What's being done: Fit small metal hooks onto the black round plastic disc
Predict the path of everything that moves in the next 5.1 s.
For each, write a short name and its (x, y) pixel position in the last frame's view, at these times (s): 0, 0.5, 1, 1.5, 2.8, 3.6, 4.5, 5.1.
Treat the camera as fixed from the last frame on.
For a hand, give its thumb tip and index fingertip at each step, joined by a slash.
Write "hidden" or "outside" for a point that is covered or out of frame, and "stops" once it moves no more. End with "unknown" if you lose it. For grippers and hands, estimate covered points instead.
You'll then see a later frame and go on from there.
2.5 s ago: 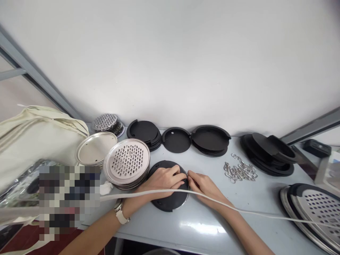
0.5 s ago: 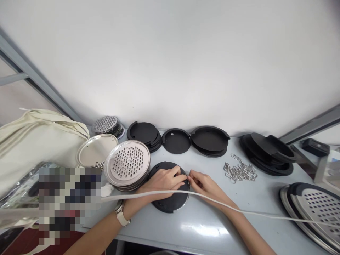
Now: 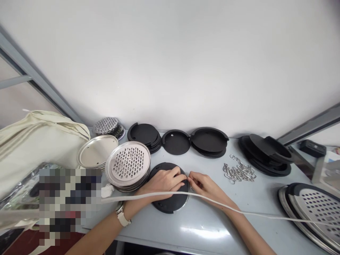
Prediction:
small metal S-hook: (188, 177) (187, 177) (186, 178) (187, 177) (188, 166) stops
left hand: (183, 184)/(186, 179) (184, 184)/(182, 179) (183, 185)/(181, 179) (184, 185)/(193, 174) (184, 170)/(190, 165) (184, 171)/(192, 166) (183, 171)/(190, 170) (184, 171)/(190, 169)
right hand: (189, 178)/(197, 187) (189, 178)/(195, 186) (188, 179)/(195, 186) (188, 179)/(190, 186) (188, 167)/(191, 174) (190, 170)/(191, 176) (191, 170)/(190, 176) (190, 170)/(193, 176)

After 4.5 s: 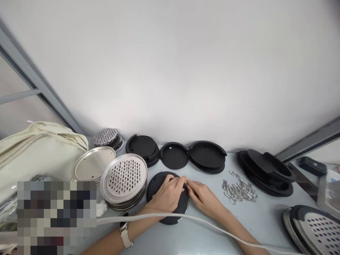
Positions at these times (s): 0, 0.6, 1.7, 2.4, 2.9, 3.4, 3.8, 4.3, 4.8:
right hand: (189, 187)/(189, 193) (188, 187)/(192, 194) (189, 188)/(191, 196) (190, 191)/(191, 197) (188, 192)/(192, 199) (190, 190)/(194, 198) (190, 192)/(194, 199) (189, 190)/(194, 197) (190, 192)/(195, 200)

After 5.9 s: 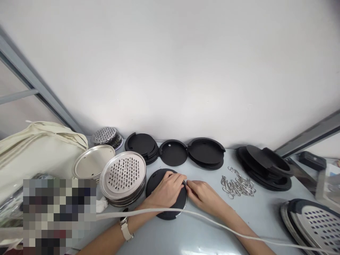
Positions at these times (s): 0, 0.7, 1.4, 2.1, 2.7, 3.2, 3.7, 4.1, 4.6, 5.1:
left hand: (181, 184)/(188, 184) (182, 185)/(186, 184) (181, 185)/(186, 186) (181, 185)/(188, 173) (181, 185)/(189, 175) (181, 185)/(189, 179) (181, 185)/(188, 182) (182, 185)/(187, 188) (182, 185)/(190, 185) (182, 185)/(190, 175)

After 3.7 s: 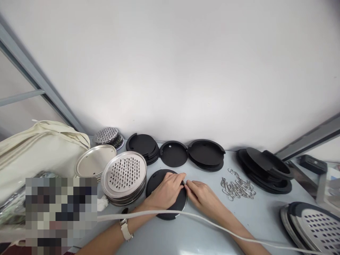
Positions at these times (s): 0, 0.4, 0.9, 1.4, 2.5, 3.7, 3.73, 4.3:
left hand: (181, 185)/(188, 182) (182, 185)/(187, 188) (182, 186)/(189, 186) (182, 185)/(190, 176) (181, 186)/(190, 180) (181, 186)/(188, 184) (181, 186)/(188, 184) (183, 186)/(191, 178)

